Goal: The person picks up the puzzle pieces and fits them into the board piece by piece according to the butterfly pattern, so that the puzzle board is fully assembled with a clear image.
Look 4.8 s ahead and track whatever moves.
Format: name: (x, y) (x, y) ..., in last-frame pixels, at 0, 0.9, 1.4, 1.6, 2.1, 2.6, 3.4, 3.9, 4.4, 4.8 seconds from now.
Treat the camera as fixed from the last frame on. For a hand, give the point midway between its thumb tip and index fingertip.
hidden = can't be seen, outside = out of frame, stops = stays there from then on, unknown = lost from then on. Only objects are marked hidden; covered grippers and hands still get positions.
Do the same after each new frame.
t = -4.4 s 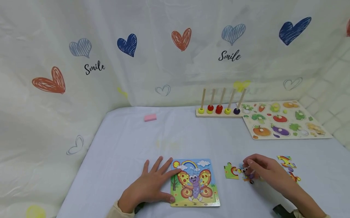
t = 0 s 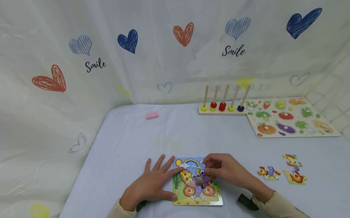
right hand: (208, 169) (199, 171) (198, 173) (199, 173) (200, 174) (200, 175) (216, 171) (231, 169) (253, 165) (275, 163)

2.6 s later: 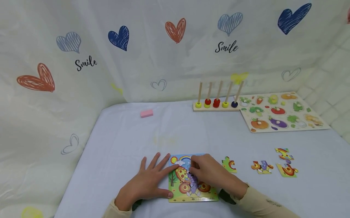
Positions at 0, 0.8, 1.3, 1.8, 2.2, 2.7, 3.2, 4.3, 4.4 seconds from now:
spotted yellow wing puzzle piece: (284, 154) (284, 154) (284, 154) (284, 154) (284, 154) (284, 154) (283, 154) (291, 154) (292, 154)
right hand: (195, 172) (211, 168) (226, 165) (247, 160) (268, 158) (293, 158) (291, 159) (295, 155) (297, 154)

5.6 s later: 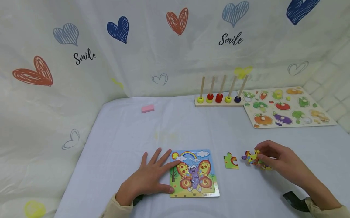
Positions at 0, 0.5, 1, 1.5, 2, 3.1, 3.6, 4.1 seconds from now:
spotted yellow wing puzzle piece: (252, 157) (229, 162) (207, 168) (202, 168) stops
right hand: (261, 154) (238, 159) (217, 163) (209, 165) (208, 166) (216, 161) (234, 152) (232, 160)

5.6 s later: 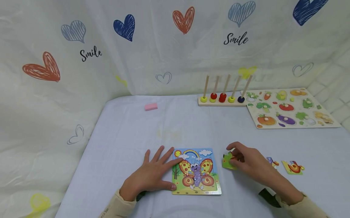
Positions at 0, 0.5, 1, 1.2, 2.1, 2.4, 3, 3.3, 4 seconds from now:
green corner puzzle piece: (230, 161) (207, 169) (186, 178) (183, 179) (181, 183) (181, 183) (184, 182) stops
right hand: (232, 158) (209, 164) (190, 172) (187, 173) (185, 176) (188, 182) (201, 177) (219, 168) (257, 164)

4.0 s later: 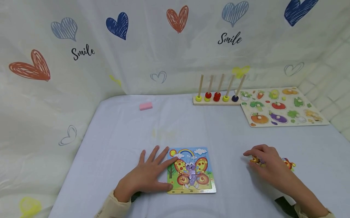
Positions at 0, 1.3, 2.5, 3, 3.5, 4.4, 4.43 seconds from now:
butterfly lower body puzzle piece: (259, 161) (262, 159) (217, 165) (195, 175) (190, 179) stops
right hand: (251, 162) (260, 161) (220, 164) (198, 174) (192, 178) (195, 173) (196, 173)

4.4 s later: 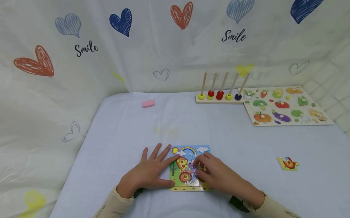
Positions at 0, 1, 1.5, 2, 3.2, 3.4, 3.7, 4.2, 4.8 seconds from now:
right hand: (199, 171) (250, 161) (277, 162) (290, 166) (290, 164) (289, 165) (288, 164) (286, 155) unknown

